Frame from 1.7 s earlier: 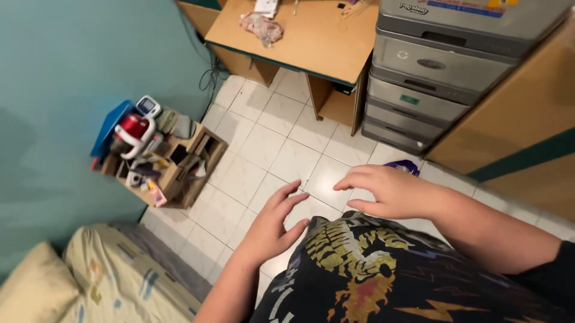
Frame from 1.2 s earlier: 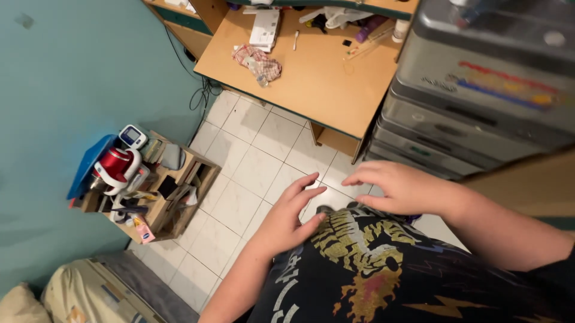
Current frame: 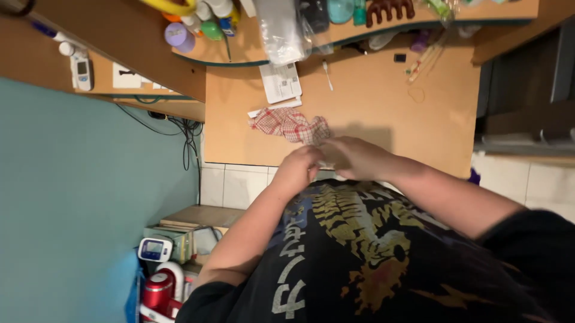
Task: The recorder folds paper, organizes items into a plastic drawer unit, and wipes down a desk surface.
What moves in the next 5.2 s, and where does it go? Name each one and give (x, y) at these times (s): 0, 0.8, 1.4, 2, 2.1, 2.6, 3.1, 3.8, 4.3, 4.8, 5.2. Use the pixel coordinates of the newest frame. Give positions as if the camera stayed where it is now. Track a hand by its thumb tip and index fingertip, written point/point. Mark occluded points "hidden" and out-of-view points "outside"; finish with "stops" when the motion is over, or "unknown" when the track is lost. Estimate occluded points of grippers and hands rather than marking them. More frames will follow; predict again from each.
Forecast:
red and white checkered cloth: (289, 125) (319, 146) (331, 142) (335, 140) (340, 129) (385, 73) (361, 135) (469, 60) (435, 112) (303, 153) (417, 120)
small clear spray bottle: (322, 160) (402, 162) (322, 169) (286, 158) (285, 157) (287, 156) (279, 151) (274, 152) (278, 148) (273, 161) (273, 166)
left hand: (316, 166)/(321, 157) (316, 162)/(318, 139) (325, 171)/(321, 158) (301, 150)/(290, 144) (302, 149)/(291, 143) (301, 147)/(291, 142) (301, 145)/(290, 140) (302, 142)/(289, 138) (302, 145)/(293, 139) (285, 160)/(277, 150) (287, 164)/(278, 157)
right hand: (334, 170)/(323, 144) (400, 167)/(407, 149) (318, 183)/(309, 160) (340, 162)/(332, 149) (342, 151)/(336, 140) (368, 99)/(381, 81) (364, 156)/(352, 146) (447, 84)/(457, 66) (415, 132)/(429, 120) (306, 171)/(299, 162) (400, 139)/(409, 121)

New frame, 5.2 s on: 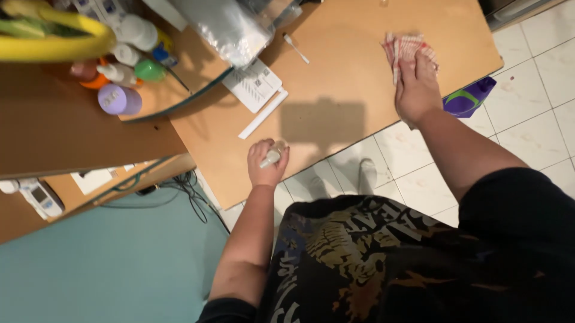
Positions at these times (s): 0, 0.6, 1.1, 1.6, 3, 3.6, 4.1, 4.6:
red and white checkered cloth: (409, 52) (256, 140) (280, 125) (273, 79) (466, 33) (330, 81) (389, 44) (336, 64)
small clear spray bottle: (272, 156) (203, 161) (228, 165) (261, 158) (255, 152) (252, 151) stops
left hand: (287, 150)/(275, 146) (227, 148)/(222, 144) (248, 156)/(235, 149) (273, 154)/(259, 146) (269, 147)/(256, 139) stops
right hand: (396, 80)/(399, 57) (264, 149)/(252, 146) (292, 142)/(280, 136) (278, 102)/(265, 91) (436, 59)/(457, 37) (339, 100)/(321, 89) (386, 74)/(380, 54) (340, 92)/(328, 81)

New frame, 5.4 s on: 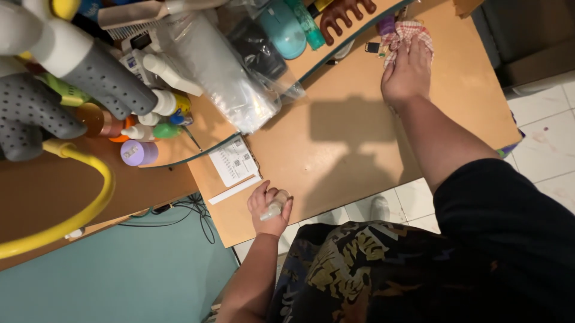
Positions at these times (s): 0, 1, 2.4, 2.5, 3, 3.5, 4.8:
red and white checkered cloth: (407, 40) (309, 154) (307, 155) (287, 177) (316, 196) (320, 204) (311, 216)
small clear spray bottle: (275, 206) (274, 210) (275, 211) (272, 219) (243, 237) (249, 232) (249, 232)
left hand: (290, 200)/(278, 191) (290, 202)/(277, 193) (290, 201)/(277, 194) (286, 206)/(274, 198) (260, 219)/(249, 218) (280, 246)/(262, 234) (336, 257)/(314, 224)
right hand: (390, 65)/(403, 41) (319, 173)/(305, 161) (324, 172)/(317, 160) (302, 216)/(293, 178) (359, 242)/(354, 220) (432, 290)/(437, 270) (469, 283)/(465, 265)

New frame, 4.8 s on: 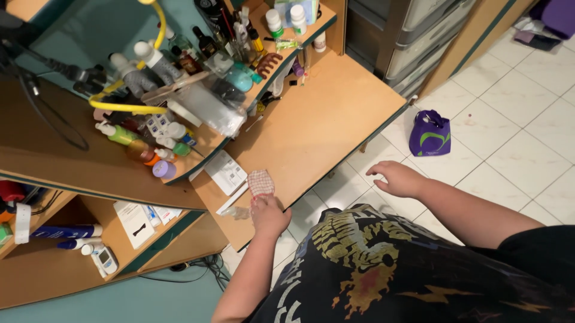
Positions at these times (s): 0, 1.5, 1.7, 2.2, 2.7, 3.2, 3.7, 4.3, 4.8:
red and white checkered cloth: (261, 187) (291, 171) stops
gray plastic drawer: (427, 49) (427, 49) (427, 49) (427, 49) (434, 64) (442, 67) (471, 80) (531, 40) (542, 25)
left hand: (289, 210)/(267, 193) (386, 128)/(378, 112) (389, 120)/(382, 104) (437, 123)/(423, 110) (463, 132)/(447, 123) (478, 150)/(462, 141) (480, 145)/(470, 135) (498, 112)/(483, 91) (472, 110)/(464, 108)
right hand: (375, 184)/(369, 176) (443, 119)/(439, 119) (443, 109)/(438, 108) (437, 69)/(429, 69) (441, 60)/(437, 60) (454, 61)/(451, 65) (479, 106)/(485, 107) (543, 89)/(545, 85) (534, 73)/(528, 62)

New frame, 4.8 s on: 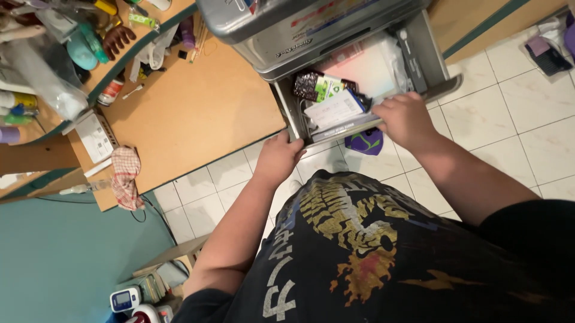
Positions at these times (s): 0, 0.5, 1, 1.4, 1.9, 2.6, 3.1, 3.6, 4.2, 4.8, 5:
gray plastic drawer: (364, 90) (364, 94) (404, 63) stops
white paper with blue edge: (335, 109) (335, 109) (323, 129) (288, 122) (198, 167) (225, 186) (261, 169) (248, 158) (234, 178) (237, 181) (233, 169)
left hand: (303, 152)/(298, 147) (302, 164)/(300, 157) (286, 172)/(287, 158) (266, 157)/(259, 130) (215, 177)/(192, 136) (221, 182)/(209, 161) (256, 189)/(259, 175) (239, 169)/(236, 173) (217, 160)/(229, 138) (221, 179)/(221, 178) (218, 171)/(217, 167)
right hand: (380, 124)/(376, 111) (377, 135)/(372, 121) (348, 113)/(343, 112) (323, 128)/(330, 129) (259, 170)/(259, 170) (254, 183)/(221, 162) (271, 168)/(263, 148) (274, 160)/(270, 121) (232, 185)/(240, 173) (243, 172)/(257, 164) (243, 158)/(246, 155)

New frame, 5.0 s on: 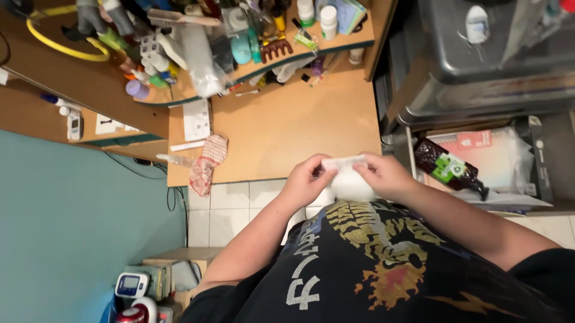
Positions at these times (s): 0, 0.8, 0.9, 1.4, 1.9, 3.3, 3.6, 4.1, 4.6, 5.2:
white paper with blue edge: (349, 177) (300, 25) (296, 21) (299, 29) stops
dark bottle with green label: (447, 168) (447, 168) (447, 168) (447, 168) (447, 168) (461, 140) (464, 139) (480, 148) (352, 170) (294, 136)
left hand: (336, 174)/(334, 170) (255, 113)/(259, 115) (252, 115)/(256, 116) (249, 115)/(252, 115) (332, 123)/(338, 114) (422, 168)/(428, 155) (423, 168)/(429, 154) (419, 161)/(423, 137) (348, 193)/(342, 160) (283, 157)/(272, 129)
right hand: (354, 171)/(353, 170) (317, 29)/(315, 30) (311, 21)/(308, 23) (306, 27)/(309, 41) (388, 128)/(387, 125) (463, 167)/(475, 129) (465, 168)/(478, 138) (497, 175)/(497, 128) (385, 164)/(361, 142) (293, 150)/(297, 128)

